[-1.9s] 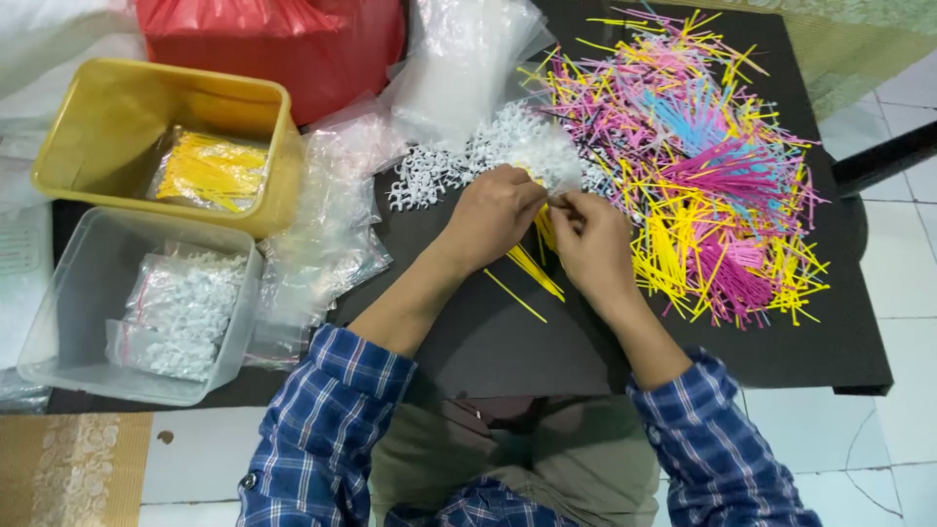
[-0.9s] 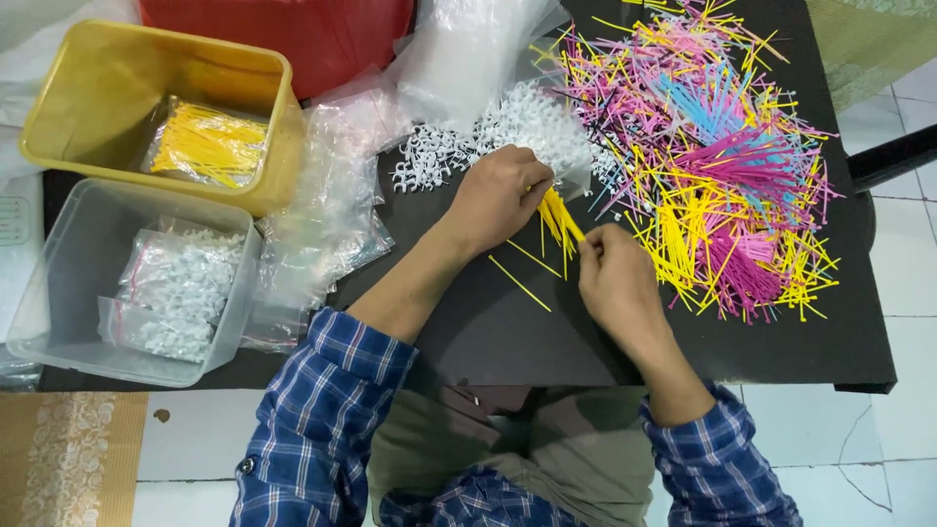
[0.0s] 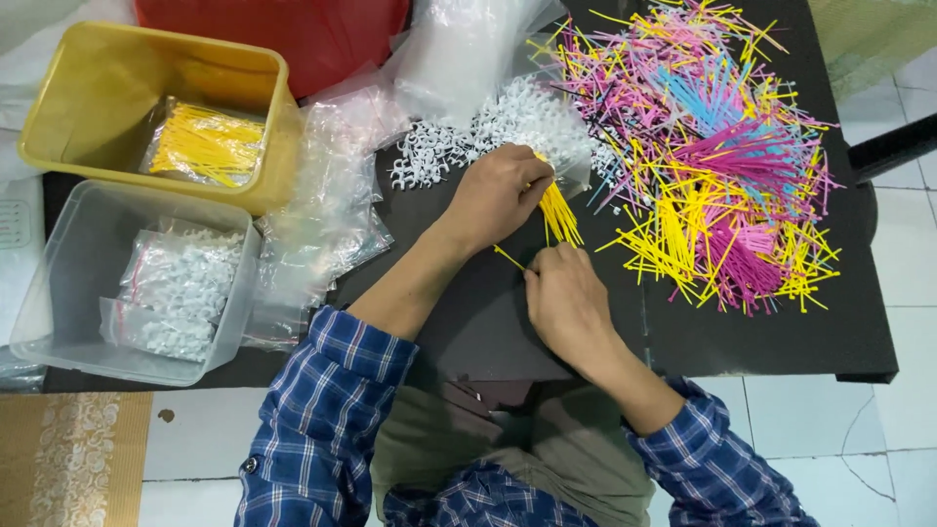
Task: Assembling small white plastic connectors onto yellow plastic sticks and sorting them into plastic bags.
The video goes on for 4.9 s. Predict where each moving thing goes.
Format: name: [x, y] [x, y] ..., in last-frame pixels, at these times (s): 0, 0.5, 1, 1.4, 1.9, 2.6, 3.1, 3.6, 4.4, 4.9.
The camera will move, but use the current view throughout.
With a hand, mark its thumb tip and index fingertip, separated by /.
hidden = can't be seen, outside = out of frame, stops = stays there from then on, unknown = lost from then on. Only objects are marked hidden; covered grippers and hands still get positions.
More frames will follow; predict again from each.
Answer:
clear plastic bag: [559, 154] [558, 150] [558, 154] [555, 149] [556, 152] [551, 164] [560, 156] [589, 145] [529, 322] [510, 296]
bundle of yellow plastic sticks: [556, 209] [554, 201] [552, 201] [550, 195] [551, 212] [542, 192] [549, 189] [556, 175] [496, 262] [494, 237]
left hand: [547, 181]/[550, 176] [546, 175]/[548, 173] [545, 186]/[548, 180] [541, 173]/[544, 168] [545, 188]/[549, 184] [552, 231]/[536, 205] [538, 206]/[527, 201] [562, 110]/[534, 125] [501, 308]/[487, 261] [545, 429]/[528, 307]
right hand: [530, 274]/[536, 272] [565, 240]/[570, 244] [498, 251]/[510, 246] [529, 239]/[529, 234] [545, 246]/[588, 212] [586, 221]/[602, 210] [599, 189]/[598, 181] [723, 96]/[752, 159] [595, 437]/[592, 335] [572, 385]/[549, 339]

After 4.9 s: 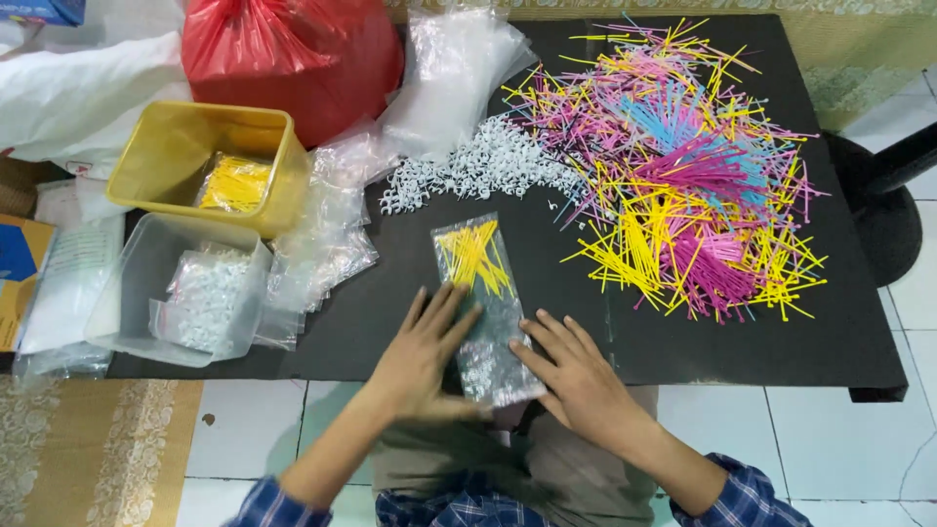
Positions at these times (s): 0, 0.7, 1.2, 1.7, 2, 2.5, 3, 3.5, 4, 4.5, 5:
clear plastic bag: [488, 309] [476, 300] [478, 297] [267, 175] [237, 185] stops
bundle of yellow plastic sticks: [474, 256] [471, 286] [475, 294] [261, 170] [229, 178] stops
left hand: [494, 421]/[483, 311] [441, 314]/[411, 265] [445, 310]/[439, 292] [208, 183]/[188, 162] [175, 180]/[112, 144] [471, 251]/[468, 229] [521, 197]/[524, 180] [471, 196]/[483, 171] [475, 200]/[485, 188] [462, 199]/[477, 195] [463, 206]/[478, 205]
right hand: [537, 390]/[510, 343] [483, 343]/[468, 309] [500, 310]/[497, 296] [299, 208]/[318, 175] [306, 217]/[312, 191] [486, 254]/[489, 246] [572, 192]/[574, 188] [500, 211]/[502, 174] [513, 204]/[509, 189] [498, 214]/[495, 201] [507, 209]/[497, 195]

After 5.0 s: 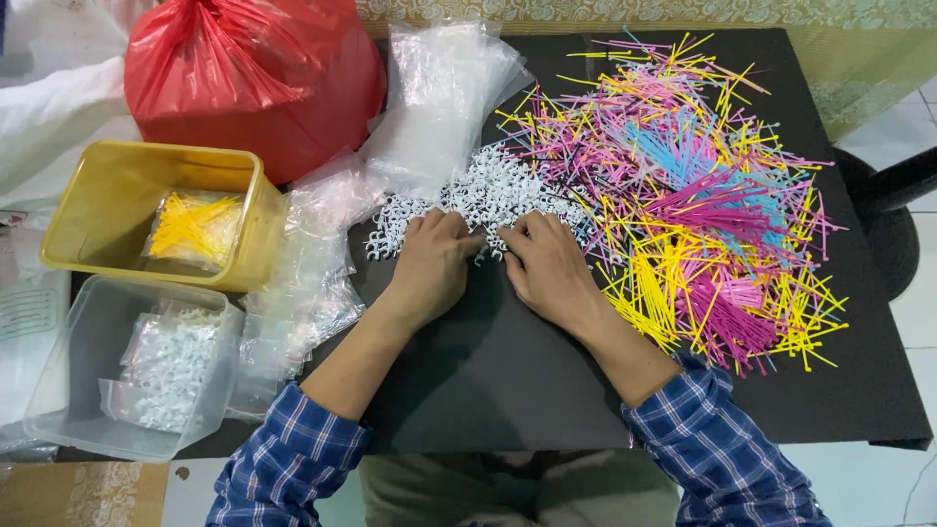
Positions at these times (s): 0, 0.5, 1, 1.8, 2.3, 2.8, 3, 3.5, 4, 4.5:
small cluster of white connectors: [490, 247] [489, 253] [490, 258] [492, 279] [490, 286] [487, 280] [487, 280] [491, 284] stops
left hand: [460, 250]/[477, 248] [460, 258]/[482, 247] [466, 274]/[470, 268] [470, 284]/[476, 281] [467, 281]/[472, 270] [462, 277]/[476, 266] [458, 268]/[478, 244] [466, 274]/[483, 264] [456, 261]/[473, 250] [449, 256]/[462, 239]
right hand: [510, 254]/[498, 237] [506, 255]/[498, 246] [504, 257]/[502, 246] [497, 287]/[497, 275] [507, 259]/[493, 250] [507, 262]/[490, 254] [512, 260]/[495, 243] [512, 264]/[496, 258] [536, 242]/[525, 229] [526, 248]/[513, 237]

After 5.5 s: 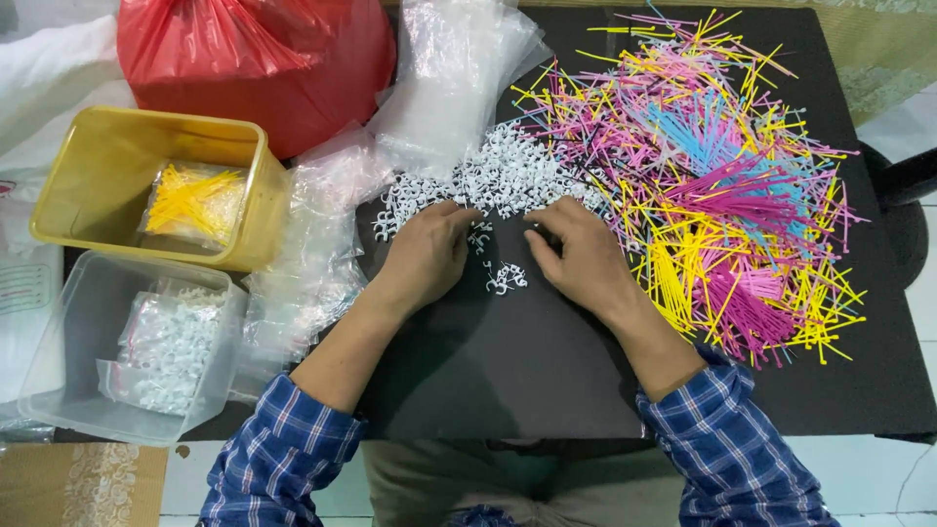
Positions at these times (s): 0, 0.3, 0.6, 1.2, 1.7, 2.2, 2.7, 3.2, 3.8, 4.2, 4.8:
left hand: [457, 234]/[477, 217] [470, 244]/[485, 230] [475, 251]/[482, 240] [482, 250]/[483, 246] [477, 247]/[480, 246] [449, 218]/[455, 216] [441, 245]/[439, 243] [454, 252]/[453, 256] [464, 252]/[462, 241] [468, 260]/[478, 240] [460, 254]/[485, 233]
right hand: [531, 231]/[525, 218] [521, 240]/[510, 225] [520, 245]/[501, 229] [518, 245]/[502, 228] [511, 247]/[497, 228] [507, 254]/[494, 239] [515, 274]/[502, 242] [505, 272]/[500, 248] [502, 297]/[499, 248] [506, 275]/[504, 241] [513, 286]/[495, 248]

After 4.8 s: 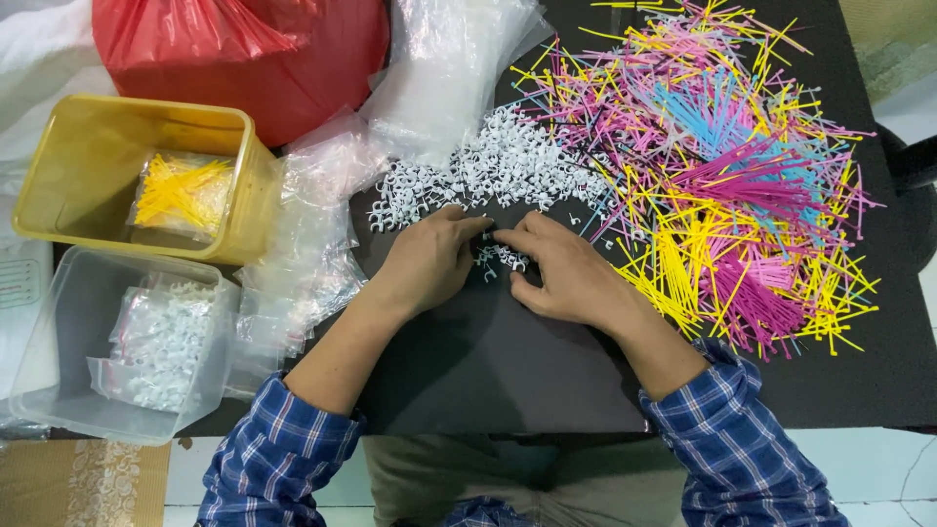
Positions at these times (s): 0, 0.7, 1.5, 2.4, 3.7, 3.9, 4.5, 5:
small cluster of white connectors: [499, 259] [508, 261] [512, 274] stops
left hand: [459, 245]/[485, 222] [486, 282]/[483, 277] [464, 236]/[479, 214] [477, 228]/[502, 206] [499, 308]/[497, 240] [507, 290]/[502, 239] [496, 229]/[528, 190] [497, 240]/[526, 207]
right hand: [514, 278]/[495, 238] [515, 275]/[495, 243] [529, 226]/[505, 210] [544, 227]/[521, 208] [533, 277]/[516, 243] [538, 263]/[515, 241] [554, 215]/[543, 198] [546, 224]/[532, 212]

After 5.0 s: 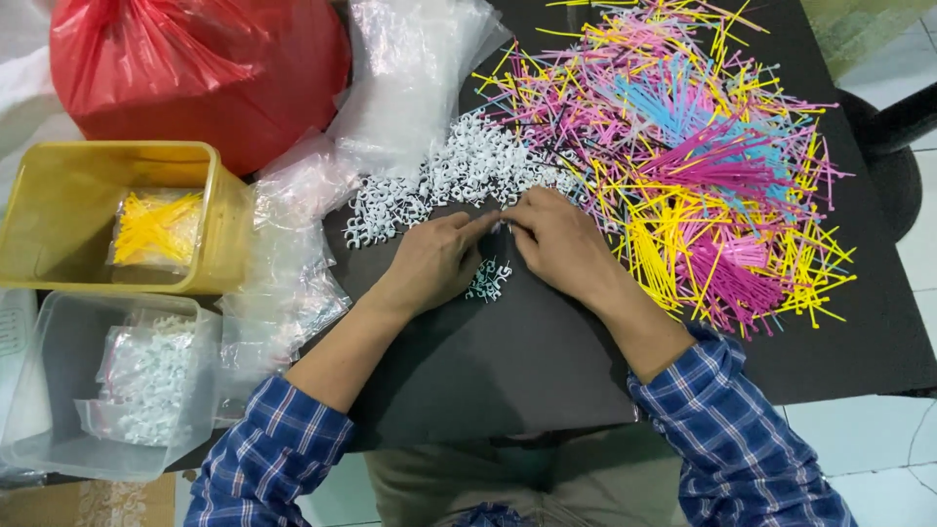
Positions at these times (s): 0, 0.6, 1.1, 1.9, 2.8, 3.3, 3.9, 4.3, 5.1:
left hand: [471, 247]/[496, 213] [458, 244]/[484, 200] [460, 243]/[482, 224] [463, 304]/[468, 251] [462, 270]/[476, 248] [462, 269]/[476, 247] [457, 269]/[474, 251] stops
right hand: [517, 228]/[503, 217] [525, 227]/[505, 203] [513, 246]/[491, 230] [508, 284]/[486, 248] [497, 295]/[485, 285] [490, 291]/[482, 288] [494, 307]/[482, 304] [489, 293]/[483, 291] [488, 298]/[481, 289]

